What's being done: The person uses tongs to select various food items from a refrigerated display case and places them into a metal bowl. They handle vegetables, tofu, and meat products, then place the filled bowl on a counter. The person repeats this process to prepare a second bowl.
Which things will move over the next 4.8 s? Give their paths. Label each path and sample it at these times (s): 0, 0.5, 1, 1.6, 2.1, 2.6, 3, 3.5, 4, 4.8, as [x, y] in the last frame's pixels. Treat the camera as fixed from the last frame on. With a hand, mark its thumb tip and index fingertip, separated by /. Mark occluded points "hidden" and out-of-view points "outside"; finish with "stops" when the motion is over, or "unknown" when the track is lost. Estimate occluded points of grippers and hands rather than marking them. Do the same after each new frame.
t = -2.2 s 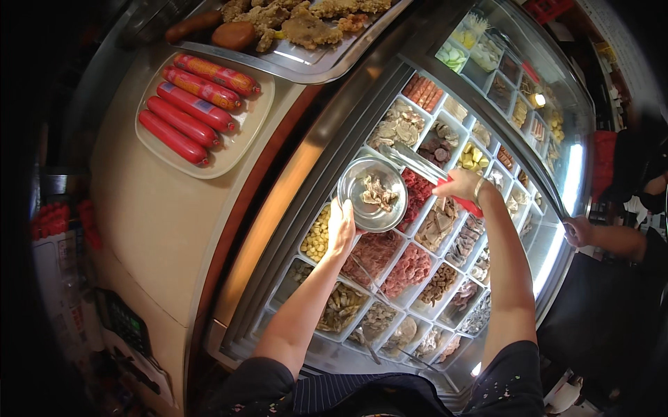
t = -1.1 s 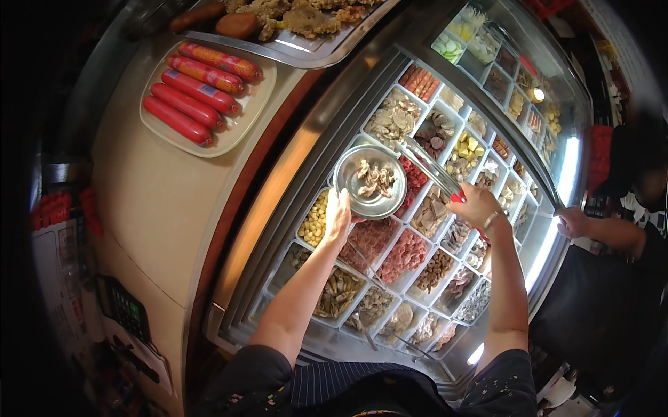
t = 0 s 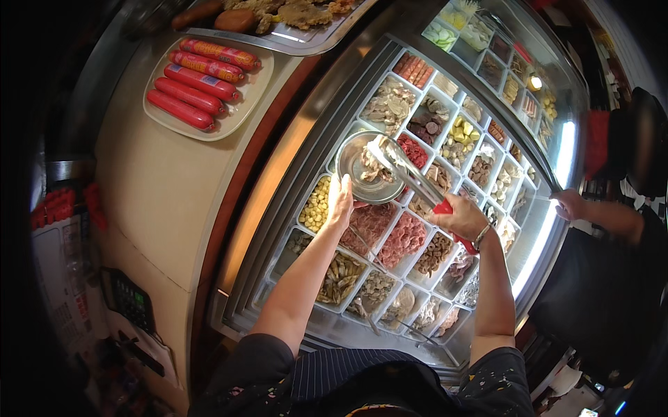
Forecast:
metal bowl: [372, 167] [387, 218] [368, 245] [369, 273] [327, 278] [332, 274] [331, 271] [329, 266] [330, 261] [364, 255]
metal tongs with red handle: [423, 189] [431, 262] [433, 291] [430, 319] [420, 296] [410, 279] [405, 277] [420, 256] [411, 278] [423, 298]
pale meat slices: [377, 154] [390, 206] [372, 253] [376, 281] [333, 285] [334, 285] [335, 280] [335, 275] [335, 270] [366, 267]
pink raw meat slices: hidden hidden hidden hidden hidden hidden hidden [400, 234] [388, 248] [402, 251]
left hand: [347, 175]/[348, 171] [357, 222]/[356, 214] [336, 253]/[339, 243] [339, 283]/[341, 274] [305, 295]/[305, 285] [309, 290]/[310, 282] [309, 287]/[309, 280] [308, 283]/[309, 275] [309, 278]/[311, 271] [342, 265]/[342, 253]
right hand: [432, 215]/[445, 212] [425, 290]/[435, 286] [425, 316]/[434, 314] [423, 340]/[430, 339] [429, 310]/[435, 298] [421, 294]/[427, 282] [420, 298]/[423, 286] [437, 260]/[432, 251] [419, 293]/[422, 283] [421, 322]/[428, 310]

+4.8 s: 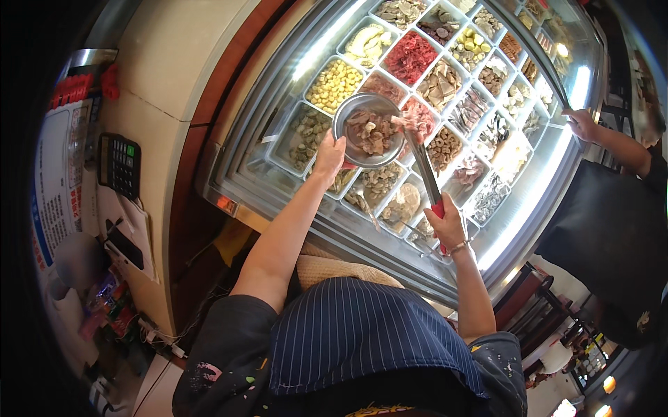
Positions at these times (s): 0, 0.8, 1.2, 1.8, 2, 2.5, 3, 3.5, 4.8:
metal bowl: [368, 130] [320, 120] [328, 130] [347, 134] [366, 144] [375, 156] [364, 163] [341, 123] [362, 91]
metal tongs with red handle: [429, 182] [432, 179] [419, 161] [443, 193] [426, 195] [427, 214] [405, 231] [420, 189] [433, 20]
pale meat slices: [368, 132] [324, 131] [333, 140] [350, 145] [368, 158] [377, 171] [363, 181] [340, 139] [354, 99]
pink raw meat slices: [408, 122] [320, 104] [327, 116] [346, 120] [368, 128] [378, 134] [368, 142] [350, 112] [373, 86]
left hand: [344, 138]/[346, 129] [296, 138]/[297, 131] [304, 144]/[306, 138] [324, 143]/[325, 137] [337, 150]/[339, 143] [342, 161]/[346, 151] [329, 161]/[336, 151] [311, 127]/[317, 122] [335, 96]/[340, 90]
right hand: [426, 210]/[434, 199] [446, 201]/[451, 193] [437, 173]/[436, 167] [449, 219]/[455, 209] [435, 223]/[443, 210] [424, 243]/[435, 231] [396, 256]/[408, 251] [421, 226]/[435, 217] [460, 36]/[462, 33]

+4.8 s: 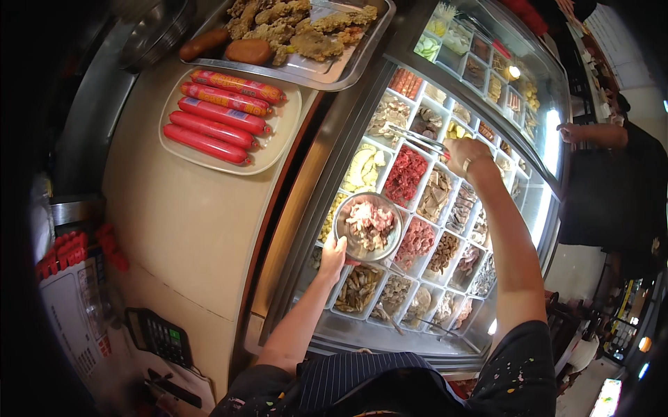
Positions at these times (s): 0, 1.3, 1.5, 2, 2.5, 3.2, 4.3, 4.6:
metal bowl: [367, 226] [355, 305] [355, 304] [395, 312] [453, 314] [494, 318] [519, 278] [509, 277]
metal tongs with red handle: [425, 144] [426, 331] [425, 337] [462, 339] [494, 334] [539, 318] [563, 251] [565, 229]
pink raw meat slices: [376, 217] [360, 298] [360, 298] [398, 304] [456, 308] [496, 311] [518, 272] [508, 272]
left hand: [345, 237]/[346, 227] [328, 314]/[331, 302] [331, 317]/[333, 305] [375, 335]/[375, 320] [438, 333]/[438, 319] [486, 338]/[483, 329] [518, 298]/[512, 292] [511, 297]/[506, 294]
right hand: [452, 160]/[452, 152] [418, 340]/[410, 339] [413, 355]/[411, 347] [455, 359]/[453, 354] [488, 354]/[486, 348] [535, 337]/[533, 327] [568, 270]/[560, 254] [569, 248]/[562, 239]

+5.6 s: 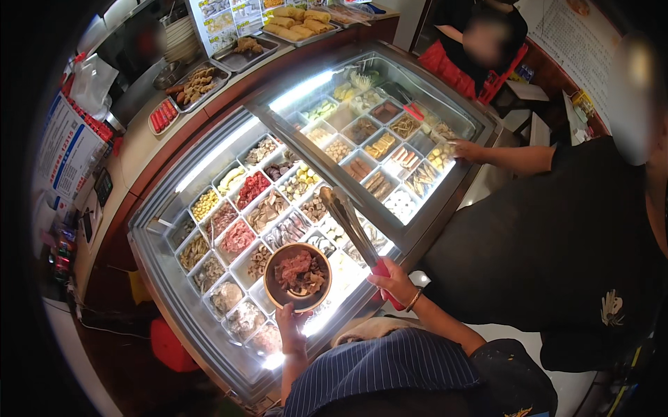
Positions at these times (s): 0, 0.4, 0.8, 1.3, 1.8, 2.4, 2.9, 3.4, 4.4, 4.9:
metal bowl: [297, 277] [286, 275] [285, 265] [308, 213] [346, 172] [354, 150] [341, 161] [334, 169] [354, 164] [354, 128]
metal tongs with red handle: [362, 246] [371, 236] [408, 199] [421, 118] [426, 80] [422, 86] [380, 111] [369, 134] [394, 176] [409, 122]
sliding glass lid: [378, 141] [378, 141] [378, 141] [378, 141] [372, 131] [361, 158] [308, 191] [273, 217] stops
pink raw meat slices: [295, 267] [282, 265] [281, 254] [305, 201] [343, 165] [350, 142] [338, 153] [332, 159] [351, 155] [350, 121]
left hand: [293, 305]/[293, 299] [280, 301]/[278, 293] [279, 291]/[276, 281] [304, 235]/[301, 230] [344, 183]/[339, 183] [345, 161]/[343, 162] [334, 177]/[332, 175] [327, 187]/[324, 184] [347, 178]/[344, 176] [344, 139]/[347, 141]
right hand: [371, 278]/[375, 258] [376, 267]/[379, 260] [406, 223]/[410, 222] [424, 136]/[430, 136] [432, 95]/[438, 90] [429, 94]/[433, 92] [383, 130]/[392, 125] [374, 148]/[379, 150] [403, 179]/[407, 176] [424, 140]/[426, 140]

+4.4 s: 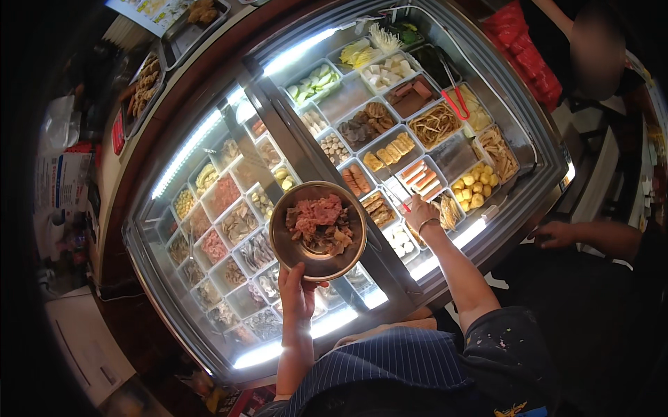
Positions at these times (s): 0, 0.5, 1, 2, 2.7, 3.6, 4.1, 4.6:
metal bowl: [318, 230] [325, 173] [326, 120] [372, 95] [361, 105] [367, 106] [318, 175] [293, 224]
metal tongs with red handle: [399, 198] [428, 159] [406, 168] [395, 35] [388, 36] [398, 58] [377, 105] [320, 190]
pink raw meat slices: [318, 213] [322, 158] [322, 107] [368, 87] [357, 99] [380, 96] [337, 161] [301, 210]
fried tofu skin roll: hidden [381, 94] [331, 141] [375, 112] [368, 119] [362, 127] [305, 203] [281, 250]
yellow cabbage leaves: [358, 53] [358, 53] [358, 53] [358, 53] [356, 52] [350, 88] [314, 135] [283, 157]
left hand: [301, 263]/[302, 249] [305, 196]/[313, 191] [297, 134]/[313, 133] [351, 111]/[360, 108] [344, 120]/[352, 118] [331, 113]/[342, 112] [263, 192]/[290, 178] [235, 243]/[265, 223]
right hand: [408, 209]/[417, 201] [439, 204]/[445, 197] [441, 191]/[443, 169] [406, 32]/[405, 31] [416, 36]/[409, 27] [453, 56]/[428, 30] [484, 114]/[432, 44] [439, 228]/[378, 125]

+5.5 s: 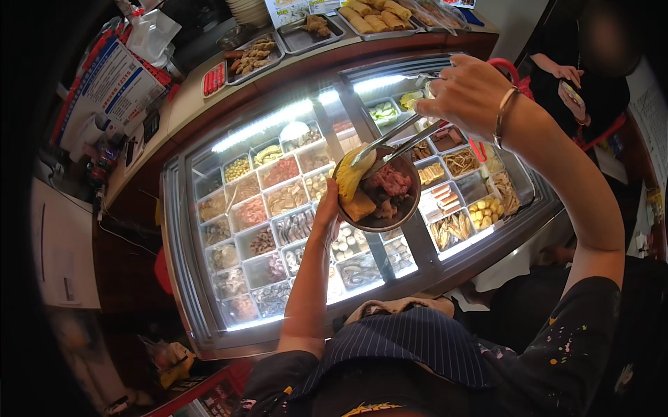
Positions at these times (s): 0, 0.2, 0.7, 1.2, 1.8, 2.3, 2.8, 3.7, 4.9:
metal bowl: [376, 188] [366, 188] [323, 207] [315, 244] [309, 285] [279, 268] [271, 282] [255, 325] [158, 287]
metal tongs with red handle: [402, 137] [402, 146] [413, 229] [413, 279] [403, 329] [336, 345] [329, 352] [317, 329] [191, 298]
pink raw meat slices: [390, 180] [381, 178] [333, 195] [323, 233] [320, 274] [287, 258] [278, 271] [254, 313] [156, 278]
fried tofu skin roll: [358, 206] [350, 208] [313, 229] [304, 265] [300, 304] [269, 287] [264, 298] [259, 345] [162, 304]
yellow cabbage leaves: [352, 173] [343, 176] [299, 196] [288, 231] [283, 267] [257, 249] [249, 262] [235, 313] [155, 279]
left hand: [329, 178]/[349, 180] [318, 184]/[340, 183] [280, 217]/[296, 208] [271, 259]/[287, 243] [267, 299]/[286, 282] [237, 277]/[257, 261] [233, 287]/[252, 272] [224, 347]/[237, 329] [141, 303]/[153, 292]
right hand: [443, 106]/[432, 102] [460, 122]/[439, 109] [414, 278]/[426, 250] [405, 318]/[404, 305] [395, 362]/[400, 336] [352, 380]/[362, 362] [338, 385]/[352, 367] [345, 363]/[342, 343] [211, 334]/[213, 316]

